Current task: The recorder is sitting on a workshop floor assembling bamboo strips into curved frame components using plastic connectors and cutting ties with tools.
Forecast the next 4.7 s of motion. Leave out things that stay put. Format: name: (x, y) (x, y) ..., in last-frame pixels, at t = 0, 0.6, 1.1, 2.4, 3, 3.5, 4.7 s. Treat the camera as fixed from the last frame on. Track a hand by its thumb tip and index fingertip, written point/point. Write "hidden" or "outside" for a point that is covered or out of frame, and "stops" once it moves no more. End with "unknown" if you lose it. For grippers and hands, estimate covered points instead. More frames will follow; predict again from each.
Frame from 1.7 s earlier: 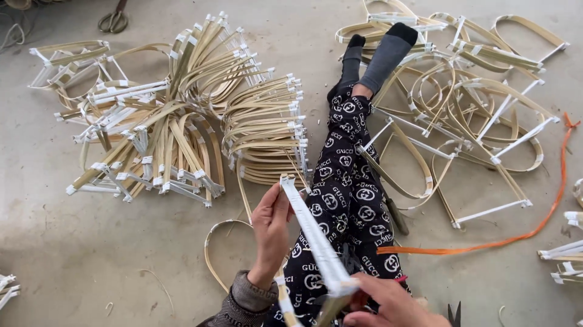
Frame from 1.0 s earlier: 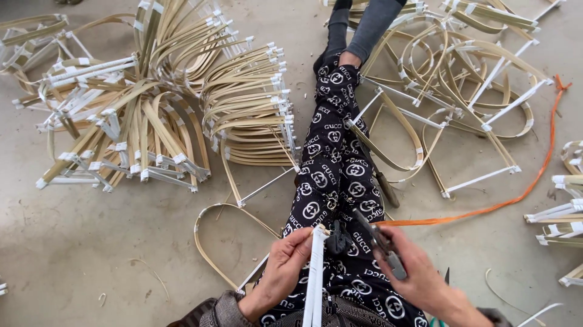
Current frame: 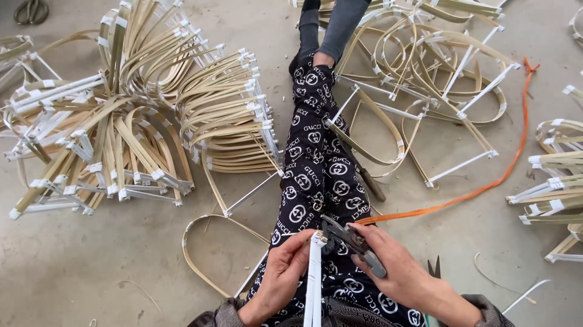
red-handled pruning shears: (355, 247) (361, 260) (380, 258) (345, 240) (350, 208) (338, 239) (348, 272)
U-shaped bamboo frames with white crossbars: (314, 280) (320, 289) (318, 285) (320, 293) (316, 259) (285, 251) (364, 262)
left hand: (312, 247)/(322, 235) (323, 254)/(336, 246) (325, 257)/(338, 253) (311, 257)/(324, 247) (285, 258)/(300, 235) (281, 193)/(288, 186) (313, 249)/(322, 230)
right hand: (357, 257)/(356, 222) (364, 274)/(355, 259) (366, 266)/(357, 250) (341, 248)/(344, 238) (320, 225)/(319, 211) (347, 267)/(348, 228) (368, 171)/(367, 160)

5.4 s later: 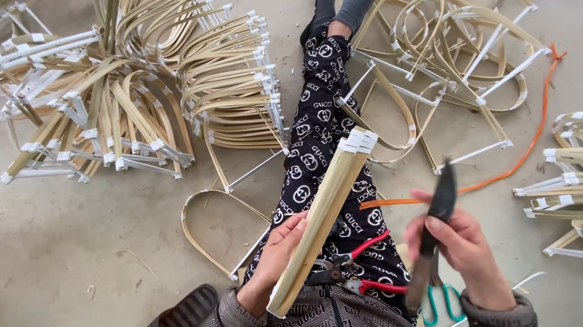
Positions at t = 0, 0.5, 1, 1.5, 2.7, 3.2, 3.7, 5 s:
dark-bladed knife: (432, 232) (386, 260) (396, 286) (399, 278) (396, 299) (340, 299) (363, 290) (326, 303)
U-shaped bamboo frames with white crossbars: (321, 223) (317, 240) (338, 255) (327, 249) (328, 282) (382, 269) (362, 276) (369, 273)
left hand: (302, 222)/(316, 214) (307, 238)/(325, 230) (302, 245)/(318, 238) (308, 239)/(326, 244) (274, 288)/(287, 288) (309, 262)/(324, 262) (284, 289)/(297, 286) (302, 274)/(318, 275)
right hand: (432, 218)/(414, 198) (369, 244)/(357, 233) (357, 236)/(347, 212) (368, 231)/(356, 217) (364, 246)/(356, 222) (328, 281)/(323, 250) (352, 256)/(346, 238) (324, 288)/(318, 264)

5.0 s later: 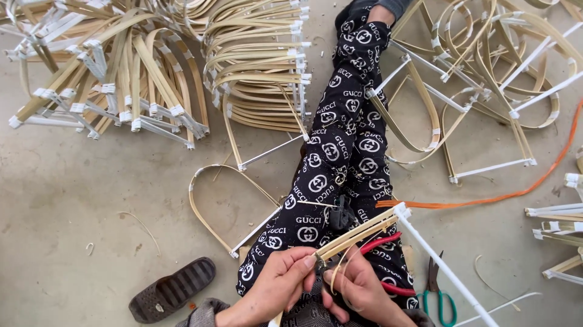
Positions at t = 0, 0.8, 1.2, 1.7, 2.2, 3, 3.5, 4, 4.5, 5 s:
dark-bladed knife: (332, 292) (373, 296) (335, 296) (361, 295) (342, 296) (358, 247) (381, 202) (467, 244) (435, 279) (430, 276)
U-shaped bamboo frames with white crossbars: (378, 268) (338, 278) (353, 274) (327, 277) (357, 277) (363, 272) (335, 208) (360, 190) (417, 177) (488, 207)
left hand: (310, 260)/(324, 262) (276, 283)/(290, 284) (293, 273)/(305, 278) (267, 297)/(279, 299) (312, 262)/(328, 265) (296, 252)/(310, 248) (319, 215)/(335, 212) (329, 190)/(338, 176) (312, 195)/(308, 163) (338, 258)/(343, 219)
right hand: (329, 276)/(325, 252) (358, 253)/(345, 243) (328, 275)/(320, 264) (352, 259)/(345, 250) (337, 278)/(329, 258) (343, 256)/(355, 228) (360, 202)/(354, 172) (449, 199)/(478, 176) (416, 224)/(420, 209) (382, 183)/(378, 174)

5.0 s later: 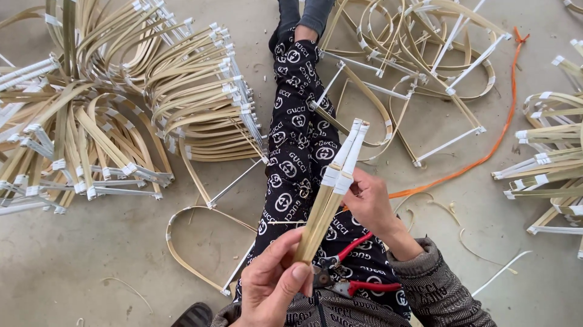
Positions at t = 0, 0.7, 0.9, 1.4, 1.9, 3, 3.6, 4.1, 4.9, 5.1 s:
U-shaped bamboo frames with white crossbars: (330, 195) (403, 46) (425, 37) (465, 31) stops
U-shaped bamboo frames with white crossbars: (223, 166) (223, 166) (223, 166) (223, 166) (205, 191) (278, 221) (286, 214) (278, 224) (302, 211) (310, 225)
left hand: (301, 268)/(298, 230) (205, 208)/(198, 191) (221, 211)/(211, 189) (209, 208)/(219, 189) (198, 235)/(200, 220) (254, 277)/(259, 243) (258, 272)/(257, 234) (227, 174)/(226, 154) (224, 199)/(230, 165) (258, 223)/(276, 193)
right hand: (337, 186)/(331, 178) (424, 107)/(414, 98) (401, 131)/(392, 122) (326, 186)/(315, 179) (319, 189)/(308, 181) (306, 192)/(291, 191) (317, 190)/(305, 179) (310, 288)/(319, 271) (352, 202)/(346, 185) (345, 203)/(333, 191)

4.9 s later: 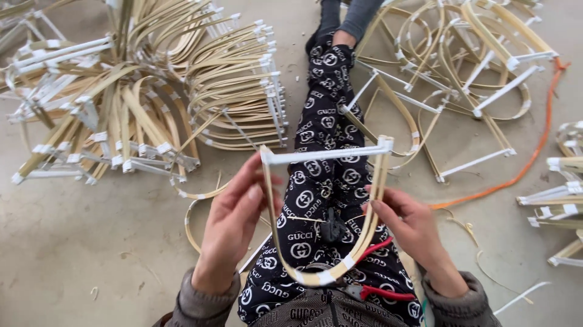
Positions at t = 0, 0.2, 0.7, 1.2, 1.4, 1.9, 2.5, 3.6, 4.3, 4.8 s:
dark-bladed knife: (423, 264) (423, 264) (423, 264) (434, 278) (430, 276) (459, 282) (450, 284) (384, 284) (366, 300) (342, 317)
U-shaped bamboo frames with white crossbars: (323, 209) (331, 223) (368, 285) (302, 212) (301, 209) (312, 218) (312, 214) (350, 273) (373, 277) (421, 280)
left hand: (252, 187)/(261, 154) (284, 214)/(303, 187) (317, 230)/(327, 240) (300, 231)/(314, 227) (299, 230)/(316, 224) (296, 237)/(310, 221) (298, 236)/(312, 218) (290, 256)/(303, 259) (291, 265)/(304, 268) (313, 256)/(327, 261)
right hand: (375, 207)/(370, 189) (367, 206)/(356, 193) (374, 226)/(358, 222) (430, 257)/(443, 250) (426, 257)/(433, 253) (470, 268)/(473, 262) (441, 260)/(439, 248) (369, 251)/(360, 238) (356, 274)/(344, 264) (336, 298)/(331, 262)

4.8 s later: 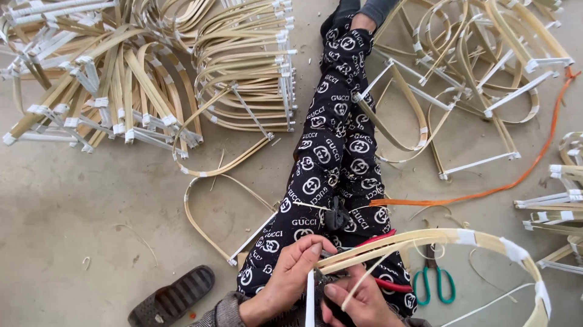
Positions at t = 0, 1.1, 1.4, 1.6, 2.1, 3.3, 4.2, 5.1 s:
dark-bladed knife: (337, 307) (355, 293) (340, 296) (337, 299) (345, 308) (339, 259) (454, 306) hidden
U-shaped bamboo frames with white crossbars: (424, 277) (353, 284) (356, 281) (349, 289) (329, 298) (315, 269) (323, 228) (514, 45)
left hand: (314, 245)/(329, 252) (285, 273)/(305, 269) (300, 276)/(321, 272) (286, 292)/(306, 284) (262, 318)/(281, 311) (306, 249)/(320, 254) (304, 216)/(310, 209) (235, 194)/(232, 180)
right hand: (333, 289)/(330, 253) (349, 267)/(339, 258) (335, 277)/(328, 252) (334, 278)/(325, 265) (336, 282)/(326, 275) (328, 257)/(333, 239) (446, 271)/(470, 265) (470, 121)/(471, 102)

